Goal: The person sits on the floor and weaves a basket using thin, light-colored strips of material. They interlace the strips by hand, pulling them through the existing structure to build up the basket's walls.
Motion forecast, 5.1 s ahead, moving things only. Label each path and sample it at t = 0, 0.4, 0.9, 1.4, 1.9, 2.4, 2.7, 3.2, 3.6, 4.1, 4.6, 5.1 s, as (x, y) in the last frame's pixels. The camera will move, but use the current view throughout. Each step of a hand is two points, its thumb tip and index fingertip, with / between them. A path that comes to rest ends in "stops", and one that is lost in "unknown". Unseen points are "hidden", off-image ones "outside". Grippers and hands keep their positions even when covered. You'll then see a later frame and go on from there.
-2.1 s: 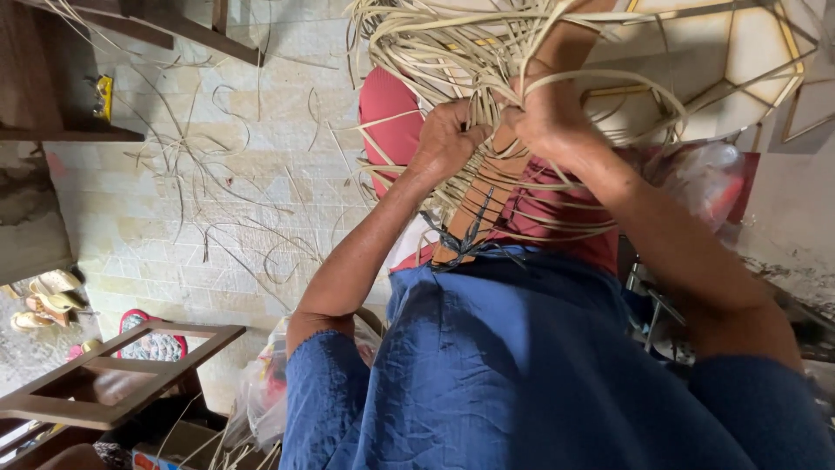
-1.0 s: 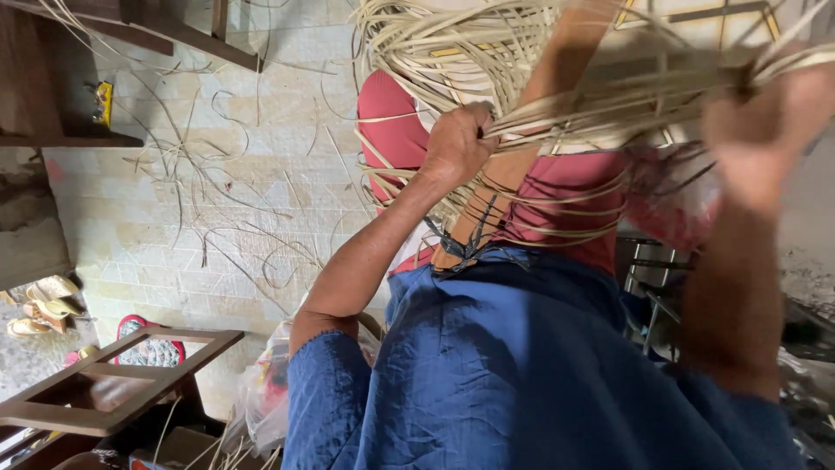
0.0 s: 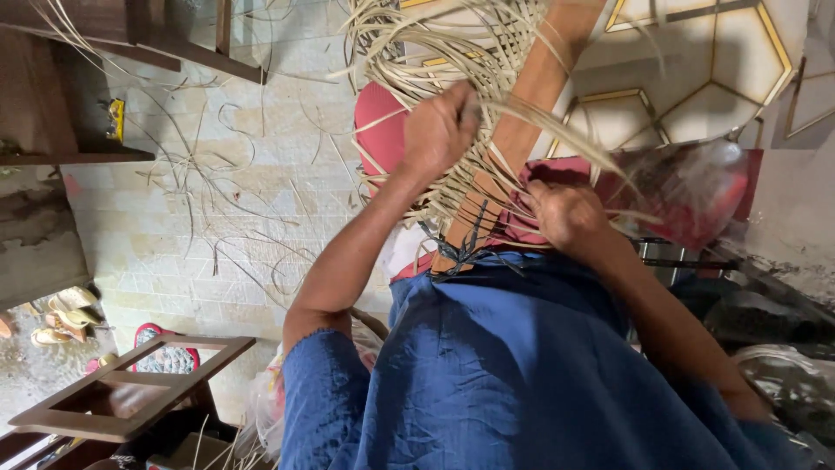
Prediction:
partly woven basket of pale strips: (470, 102) (468, 97) (460, 94) (455, 96) (458, 96) (447, 96) (453, 96) stops
left hand: (474, 119)/(473, 112) (354, 21)/(326, 12) (478, 159)/(457, 170) (468, 152)/(449, 155) (474, 138)/(466, 130) (262, 133)/(265, 137) (347, 113)/(318, 108) (481, 138)/(459, 138) (456, 155)/(449, 167) (439, 163)/(450, 170) (436, 153)/(448, 161) (440, 155)/(459, 163)
right hand: (522, 202)/(532, 199) (521, 202)/(531, 200) (486, 144)/(481, 137) (476, 141)/(489, 136) (481, 158)/(478, 147) (477, 154)/(469, 138) (493, 139)/(490, 110) (496, 132)/(493, 110) (499, 126)/(494, 105) (434, 102)/(440, 104) (510, 34)/(522, 69) (460, 129)/(472, 142)

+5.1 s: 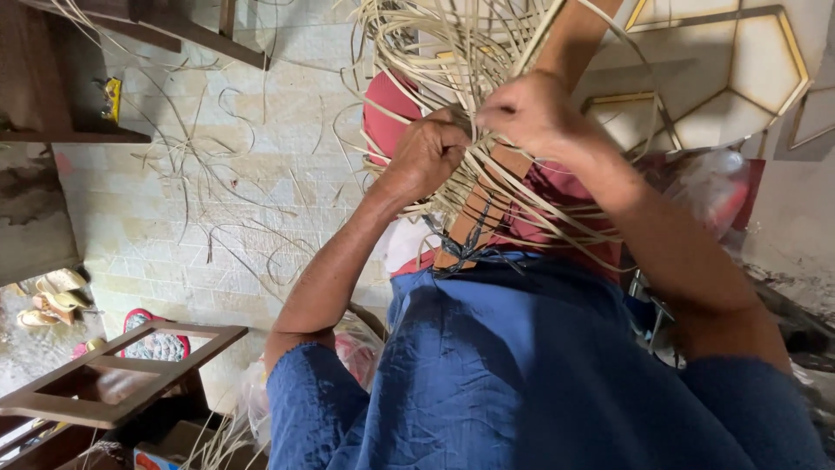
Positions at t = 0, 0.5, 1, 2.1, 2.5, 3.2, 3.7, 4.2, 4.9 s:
left hand: (453, 149)/(473, 158) (477, 147)/(476, 149) (479, 152)/(472, 148) (484, 140)/(464, 152) (486, 142)/(472, 152) (486, 147)/(464, 152) (485, 137)/(466, 154) (492, 137)/(466, 150) (493, 141)/(478, 150)
right hand: (475, 123)/(487, 137) (476, 145)/(491, 156) (495, 132)/(482, 129) (495, 162)/(503, 148) (504, 158)/(507, 145) (504, 119)/(514, 117) (497, 141)/(506, 141) (502, 167)/(520, 160) (510, 106)/(511, 107)

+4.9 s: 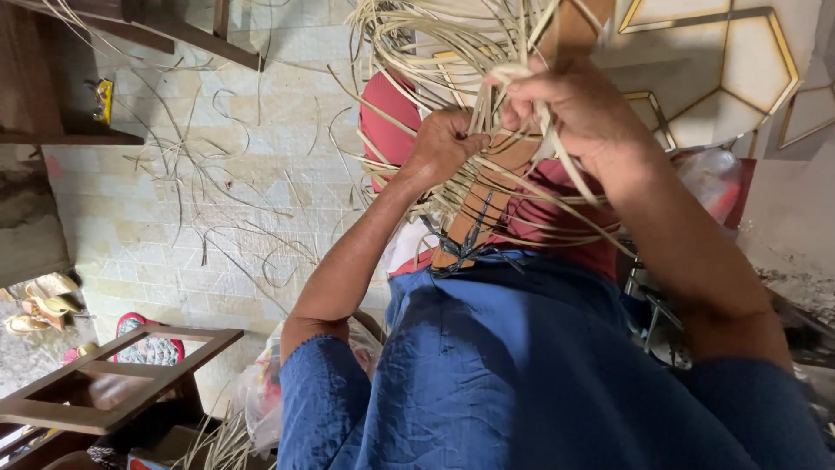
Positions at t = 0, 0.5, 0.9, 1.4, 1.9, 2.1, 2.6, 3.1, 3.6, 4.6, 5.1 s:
left hand: (488, 140)/(474, 148) (485, 123)/(462, 144) (490, 129)/(473, 139) (495, 132)/(475, 136) (487, 133)/(472, 136) (482, 125)/(474, 130) (493, 121)/(469, 135) (496, 120)/(490, 126) (495, 120)/(485, 129) (424, 6)/(429, 21) (462, 104)/(448, 130)
right hand: (505, 103)/(506, 104) (501, 134)/(502, 126) (524, 133)/(532, 128) (510, 141)/(512, 143) (507, 99)/(520, 111) (503, 107)/(510, 100) (492, 101)/(506, 89) (503, 130)/(509, 116) (777, 64)/(795, 57) (548, 196)/(547, 194) (532, 141)/(530, 142)

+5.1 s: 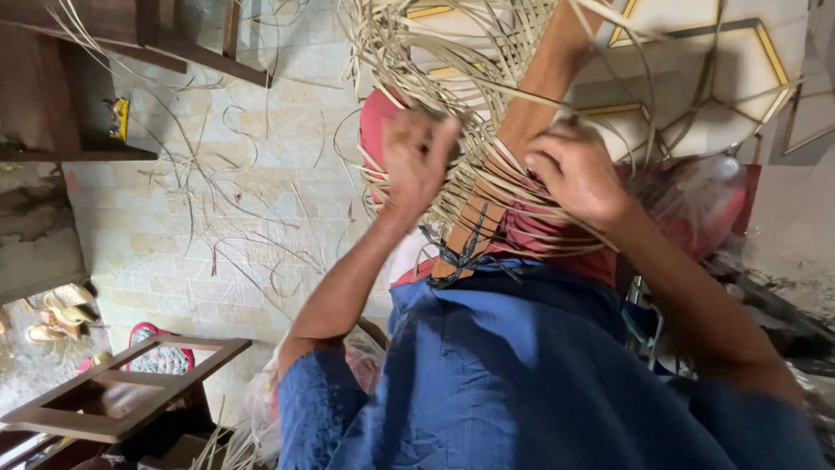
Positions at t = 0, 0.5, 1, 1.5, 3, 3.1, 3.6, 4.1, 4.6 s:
left hand: (454, 118)/(443, 143) (482, 156)/(459, 164) (482, 155)/(458, 166) (483, 141)/(483, 131) (459, 154)/(461, 160) (454, 154)/(459, 161) (440, 153)/(451, 160) (464, 147)/(466, 158) (471, 149)/(466, 155)
right hand: (525, 152)/(524, 153) (501, 120)/(505, 137) (502, 133)/(504, 139) (494, 142)/(491, 139) outside/(486, 20) (486, 37)/(506, 40) (483, 116)/(511, 140) (470, 145)/(478, 154) (476, 169)/(490, 165)

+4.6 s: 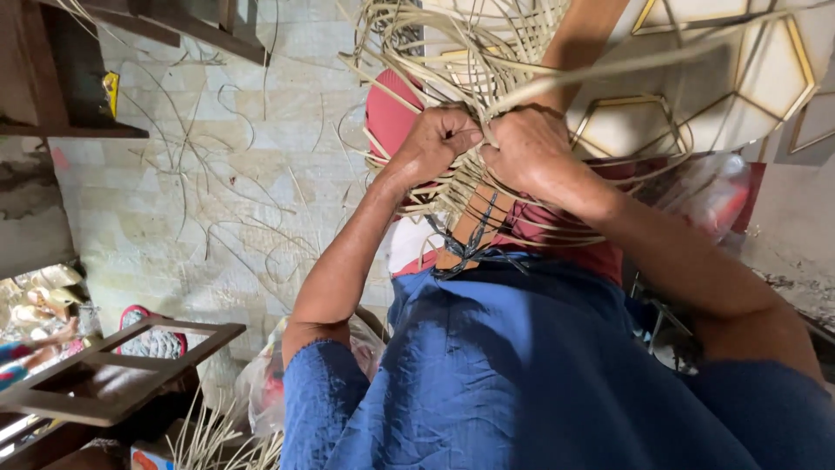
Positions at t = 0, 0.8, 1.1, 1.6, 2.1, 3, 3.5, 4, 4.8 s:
right hand: (484, 160)/(498, 156) (488, 149)/(487, 147) (492, 150)/(496, 146) (485, 155)/(490, 157) (498, 96)/(484, 89) (493, 145)/(499, 149) (500, 151)/(506, 142) (503, 140)/(503, 136) (495, 145)/(497, 140)

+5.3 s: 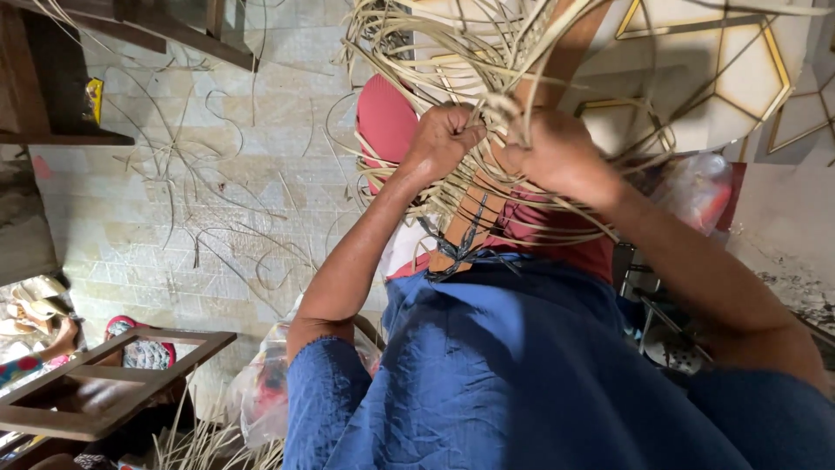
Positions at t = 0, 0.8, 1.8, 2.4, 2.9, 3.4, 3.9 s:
left hand: (486, 131)/(461, 145) (485, 130)/(464, 144) (494, 125)/(483, 134) (494, 127)/(485, 130) (488, 130)/(473, 138) (490, 120)/(466, 128) (493, 114)/(483, 130)
right hand: (502, 161)/(524, 151) (504, 114)/(501, 91) (510, 145)/(544, 139) (503, 136)/(529, 121) (504, 87)/(505, 98) (517, 101)/(529, 105) (508, 123)/(528, 101)

